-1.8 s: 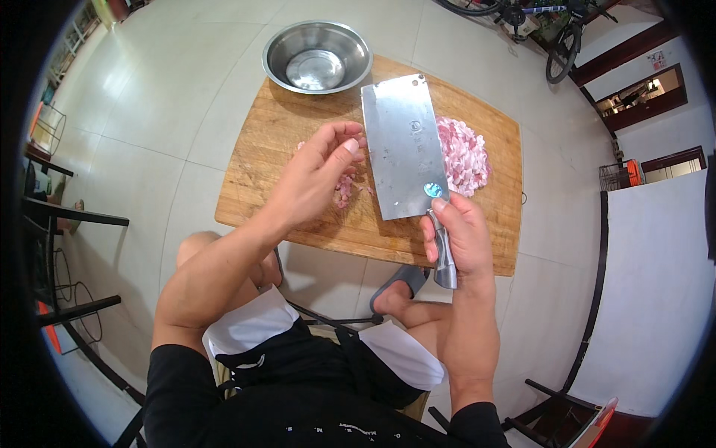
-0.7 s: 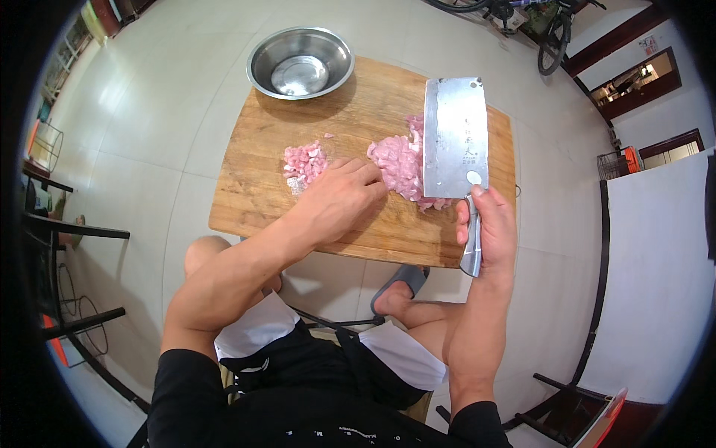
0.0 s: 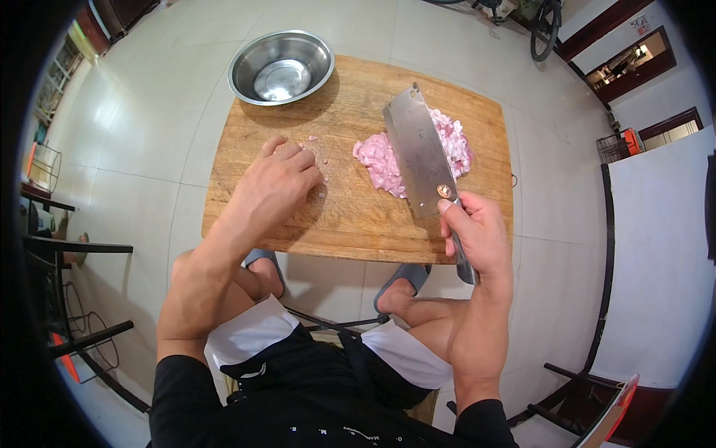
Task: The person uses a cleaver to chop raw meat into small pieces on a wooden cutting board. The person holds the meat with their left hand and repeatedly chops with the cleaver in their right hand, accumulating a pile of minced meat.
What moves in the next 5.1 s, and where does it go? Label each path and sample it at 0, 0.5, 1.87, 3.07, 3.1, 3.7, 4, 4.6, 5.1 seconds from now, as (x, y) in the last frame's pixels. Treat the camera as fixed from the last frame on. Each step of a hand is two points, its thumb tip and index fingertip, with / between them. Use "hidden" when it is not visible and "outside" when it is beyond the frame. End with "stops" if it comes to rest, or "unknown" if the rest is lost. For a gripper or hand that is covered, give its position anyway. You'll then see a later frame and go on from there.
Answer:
steel cleaver: (424, 166) (424, 163) (382, 183) (389, 203) (389, 204) (370, 174) (380, 157) (383, 203) (367, 164)
small bunch of raw meat strips: (366, 153) (378, 160) (357, 198) (361, 191) (361, 191) (360, 200) (359, 205) stops
left hand: (305, 186)/(309, 182) (371, 167)/(378, 143) (352, 207)/(351, 194) (353, 208)/(356, 197) (354, 208)/(356, 197) (354, 208)/(355, 200) stops
right hand: (440, 201)/(442, 220) (439, 200)/(440, 218) (412, 225)/(416, 234) (420, 253)/(435, 263) (421, 254)/(435, 264) (391, 218)/(404, 228) (395, 191)/(400, 209) (410, 252)/(424, 263) (387, 203)/(398, 214)

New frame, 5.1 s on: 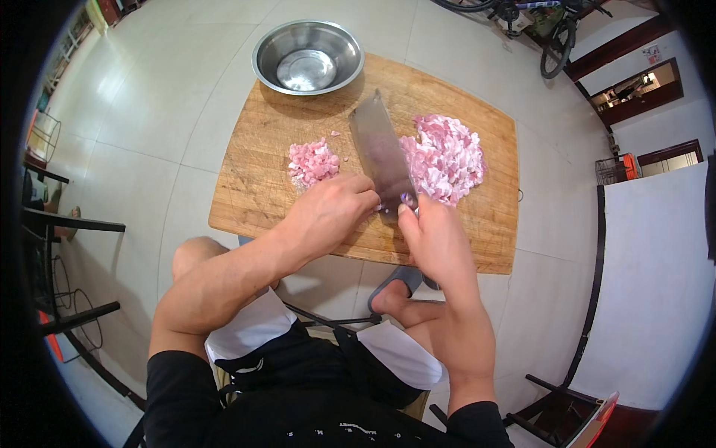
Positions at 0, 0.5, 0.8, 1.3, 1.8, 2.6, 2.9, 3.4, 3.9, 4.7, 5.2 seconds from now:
steel cleaver: (385, 166) (398, 182) (395, 202) (383, 187) (391, 156) (389, 200) (382, 184) (384, 160) (395, 187) (397, 172) (394, 197)
small bunch of raw meat strips: (378, 207) (375, 205) (374, 206) (374, 206) (374, 206) hidden hidden (371, 204) (375, 189) (371, 195) (371, 199)
left hand: (368, 213)/(372, 204) (365, 216)/(366, 206) (366, 214)/(364, 205) (367, 210)/(365, 204) (368, 212)/(369, 202) (365, 210)/(365, 203) (366, 211)/(364, 204) (363, 209)/(364, 198) (368, 193)/(367, 184) (365, 205)/(367, 191) (367, 204)/(365, 196)
right hand: (402, 207)/(410, 218) (416, 228)/(428, 246) (415, 254)/(428, 267) (397, 233)/(410, 245) (405, 194)/(410, 214) (405, 245)/(418, 262) (396, 231)/(407, 245) (403, 194)/(407, 211) (415, 229)/(423, 242) (413, 211)/(420, 227) (412, 243)/(424, 257)

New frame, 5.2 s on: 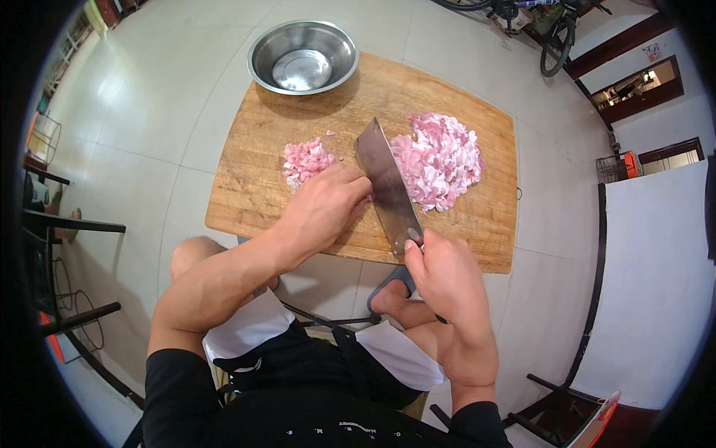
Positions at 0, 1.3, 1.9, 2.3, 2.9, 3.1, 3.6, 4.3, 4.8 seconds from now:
steel cleaver: (390, 196) (386, 199) (384, 159) (395, 163) (385, 201) (378, 195) (387, 162) (388, 197) (387, 197)
left hand: (364, 203)/(362, 195) (360, 207)/(359, 199) (359, 209)/(359, 202) (356, 208)/(359, 196) (353, 209)/(356, 200) (355, 209)/(356, 200) (360, 217)/(363, 209) (354, 203)/(358, 192) (359, 205)/(360, 197)
right hand: (409, 242)/(422, 256) (405, 247)/(419, 261) (396, 188)/(398, 207) (410, 203)/(417, 224) (402, 251)/(413, 264) (395, 241)/(406, 257) (403, 193)/(406, 214) (411, 245)/(421, 259) (403, 242)/(416, 254)

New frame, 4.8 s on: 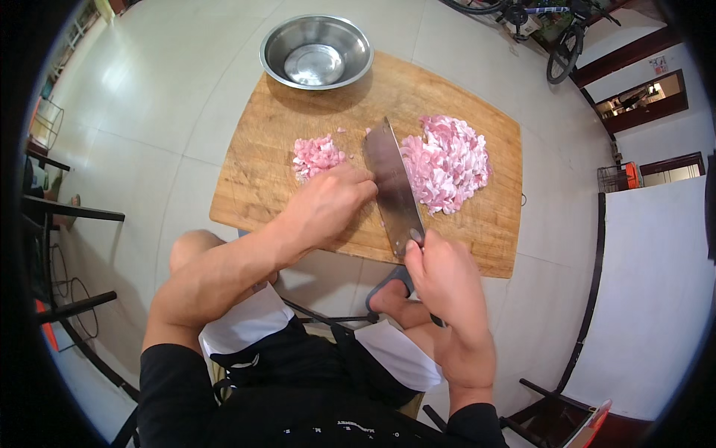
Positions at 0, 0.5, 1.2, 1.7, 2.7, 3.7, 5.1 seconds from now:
steel cleaver: (395, 196) (398, 159) (390, 202) (386, 165) (390, 200) (396, 187) (400, 185)
right hand: (409, 242)/(421, 255) (408, 192)/(408, 213) (409, 251)/(418, 268) (401, 199)/(408, 213) (409, 249)/(418, 265) (413, 228)/(424, 246) (414, 231)/(423, 249)

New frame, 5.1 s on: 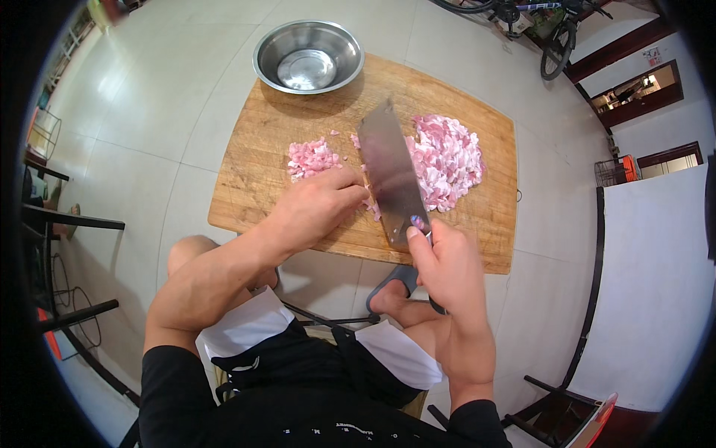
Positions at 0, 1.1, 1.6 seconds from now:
steel cleaver: (395, 185) (390, 162) (388, 197)
right hand: (410, 230)/(420, 248) (401, 194)/(401, 216) (406, 242)/(415, 257)

